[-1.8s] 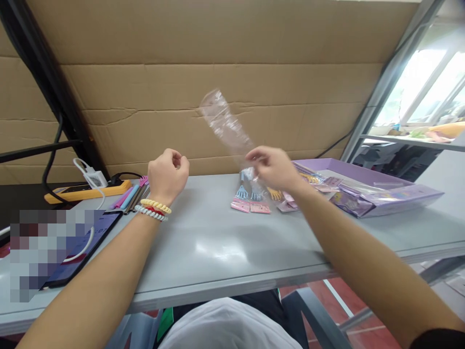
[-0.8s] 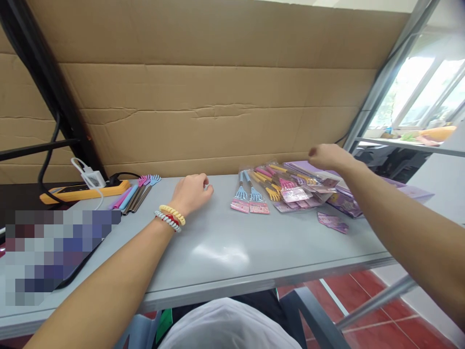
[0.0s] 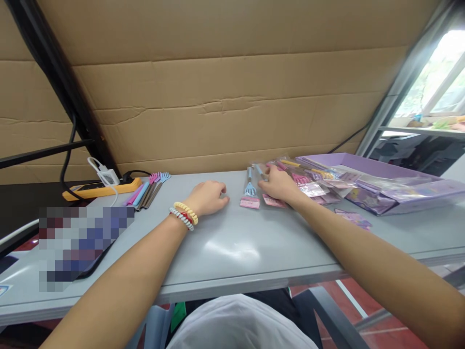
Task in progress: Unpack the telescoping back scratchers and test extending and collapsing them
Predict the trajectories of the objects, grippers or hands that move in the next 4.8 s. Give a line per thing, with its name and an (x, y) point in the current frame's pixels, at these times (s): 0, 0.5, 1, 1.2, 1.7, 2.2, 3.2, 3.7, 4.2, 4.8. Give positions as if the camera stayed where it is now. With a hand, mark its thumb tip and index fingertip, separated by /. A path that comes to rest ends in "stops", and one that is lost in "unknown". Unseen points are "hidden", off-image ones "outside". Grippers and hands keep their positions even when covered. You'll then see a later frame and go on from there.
blue telescoping back scratcher: (262, 177) (221, 185) (214, 182) (214, 185) (213, 185) (213, 182) (254, 162) (277, 139) (210, 172) (236, 179)
clear plastic packaging sleeve: (266, 187) (228, 191) (215, 183) (215, 185) (215, 185) (211, 180) (211, 179) (204, 189) stops
pink label card: (273, 202) (257, 226) (159, 190) (165, 188) (166, 190) (161, 168) (166, 187) (167, 192) stops
blue handle grip: (259, 172) (204, 163) (228, 180) (230, 184) (230, 183) (233, 188) (272, 157) (293, 142) (214, 197) (188, 188)
left hand: (228, 197)/(225, 196) (225, 169)/(224, 178) (209, 183)/(214, 184) (210, 186)/(216, 187) (213, 187)/(216, 184) (213, 177)/(219, 180) (201, 183)/(205, 178) (211, 180)/(204, 174) (216, 162)/(217, 169) (237, 183)/(234, 184)
right hand: (261, 183)/(264, 176) (234, 202)/(229, 188) (252, 172)/(253, 169) (258, 173)/(259, 163) (248, 182)/(256, 190) (243, 193)/(260, 198) (284, 150)/(282, 153) (308, 144)/(312, 145) (238, 204)/(240, 203) (248, 175)/(248, 177)

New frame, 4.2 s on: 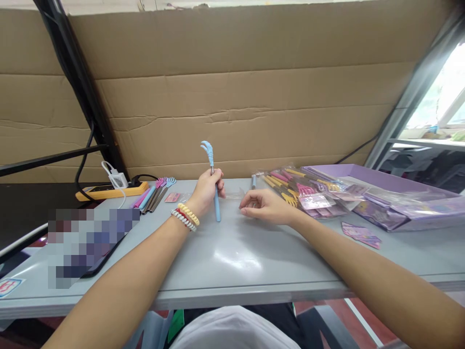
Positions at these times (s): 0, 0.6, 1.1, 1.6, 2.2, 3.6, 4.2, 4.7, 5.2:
blue telescoping back scratcher: (214, 180) (238, 188) (261, 160) (267, 167) (257, 166) (242, 167) (260, 163) (254, 165) (251, 169)
blue handle grip: (217, 204) (193, 194) (147, 172) (168, 172) (177, 174) (178, 178) (167, 169) (165, 173) (214, 178)
left hand: (220, 170)/(221, 176) (241, 191)/(238, 191) (181, 168)/(183, 169) (176, 169)/(172, 177) (176, 163)/(173, 178) (213, 172)/(215, 174) (178, 168)/(171, 169) (179, 171)/(167, 178) (225, 187)/(208, 174)
right hand: (241, 212)/(243, 211) (251, 184)/(252, 186) (366, 149)/(374, 147) (373, 159)/(378, 155) (366, 152)/(355, 150) (288, 153)/(290, 154) (372, 155)/(369, 154) (365, 153)/(360, 157) (303, 151)/(304, 151)

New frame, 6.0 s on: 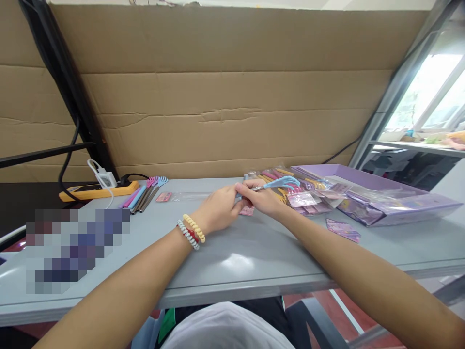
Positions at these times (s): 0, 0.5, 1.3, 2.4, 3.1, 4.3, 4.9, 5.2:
blue telescoping back scratcher: (263, 186) (261, 202) (317, 178) (272, 190) (252, 181) (159, 182) (161, 184) (158, 193)
blue handle grip: (236, 198) (232, 201) (187, 178) hidden (132, 196) stops
brown handle grip: (147, 201) (147, 201) hidden (143, 199) (230, 190) hidden hidden hidden
left hand: (244, 198)/(245, 201) (246, 209)/(243, 214) (188, 181)/(189, 184) (145, 184)/(134, 186) (229, 192)/(234, 192) (156, 190)/(152, 188) (160, 193)/(155, 188) (191, 190)/(190, 187)
right hand: (234, 187)/(245, 201) (236, 198)/(248, 216) (283, 167)/(284, 183) (249, 188)/(248, 189) (242, 188)/(241, 199) (244, 201)/(243, 201) stops

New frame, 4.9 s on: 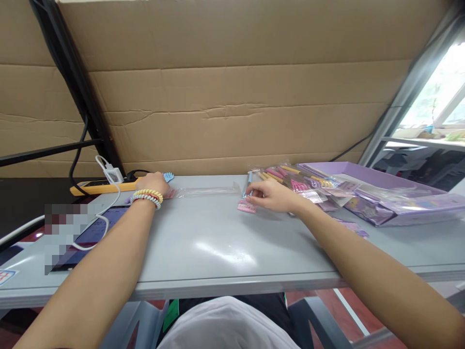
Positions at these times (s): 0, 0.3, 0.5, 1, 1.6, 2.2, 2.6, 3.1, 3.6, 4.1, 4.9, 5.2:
blue telescoping back scratcher: (166, 179) (161, 189) stops
clear plastic packaging sleeve: (207, 192) (207, 192) (212, 191) (215, 173) (289, 229) (267, 232) (230, 247) (233, 253) (215, 258) (205, 250) (209, 247) (203, 252)
pink label card: (171, 194) hidden hidden hidden (226, 171) (223, 166) (234, 188) (239, 196) (239, 193) (276, 157) (343, 223) (344, 224)
left hand: (165, 189)/(160, 184) (195, 186)/(194, 184) (207, 195)/(204, 188) (203, 178)/(204, 182) (257, 209)/(264, 208) (230, 172)/(226, 171) (242, 198)/(243, 191) (249, 207)/(246, 204) (244, 204)/(243, 185) (231, 200)/(233, 180) (225, 195)/(226, 178) (236, 201)/(237, 179)
right hand: (248, 199)/(248, 199) (248, 198)/(247, 198) (248, 198)/(247, 198) (250, 197)/(248, 197) (256, 182)/(248, 186) (247, 196)/(248, 196) (242, 201)/(241, 181) (249, 190)/(246, 181) (247, 193)/(245, 193) (277, 157)/(280, 163) (344, 220)/(348, 217) (305, 212)/(311, 211)

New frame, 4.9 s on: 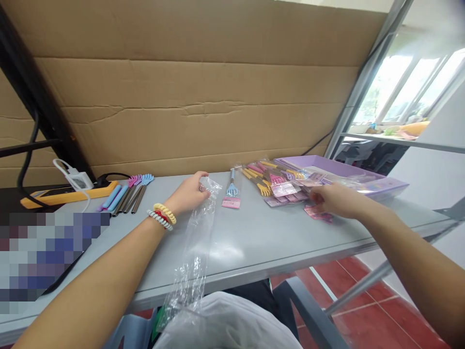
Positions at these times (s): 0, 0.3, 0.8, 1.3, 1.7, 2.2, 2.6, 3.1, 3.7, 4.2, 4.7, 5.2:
clear plastic packaging sleeve: (195, 247) (189, 254) (202, 252) (206, 184) (293, 119) (315, 173) hidden hidden hidden hidden hidden hidden
blue telescoping back scratcher: (232, 185) (232, 185) (232, 185) (232, 185) (232, 185) (232, 185) (232, 185) (219, 199) (209, 213) (197, 226) (196, 222) (201, 221)
clear sleeve with pink label: (232, 191) (232, 191) (232, 191) (232, 191) (232, 191) (232, 191) (232, 191) (215, 206) (207, 224) (191, 242) (185, 239) (189, 237)
left hand: (209, 193)/(209, 176) (220, 198)/(220, 177) (230, 198)/(230, 182) (184, 162)/(175, 153) (197, 168)/(183, 157) (202, 174)/(196, 166) (203, 181)/(202, 177) (204, 188)/(202, 182) (206, 201)/(205, 209) (208, 206)/(199, 209) (211, 201)/(208, 200) (223, 204)/(216, 184)
right hand: (315, 207)/(318, 204) (283, 203)/(288, 201) (227, 201)/(231, 201) (234, 222)/(223, 191) (298, 150)/(299, 138) (319, 169)/(320, 169) (251, 172)/(256, 171) (216, 195)/(226, 193) (212, 204)/(217, 208) (220, 200)/(214, 203) (225, 187)/(219, 190) (229, 184)/(224, 189)

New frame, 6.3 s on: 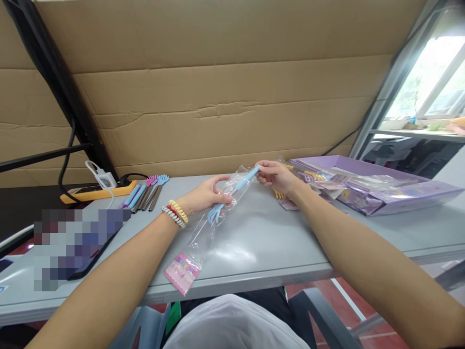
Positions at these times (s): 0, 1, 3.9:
blue telescoping back scratcher: (234, 192) (270, 135) (250, 162)
clear sleeve with pink label: (207, 229) (199, 199) (208, 213)
left hand: (236, 200)/(230, 179) (217, 184)/(215, 172) (175, 172)/(175, 171)
right hand: (257, 170)/(256, 172) (292, 138)/(295, 150) (356, 145)/(346, 148)

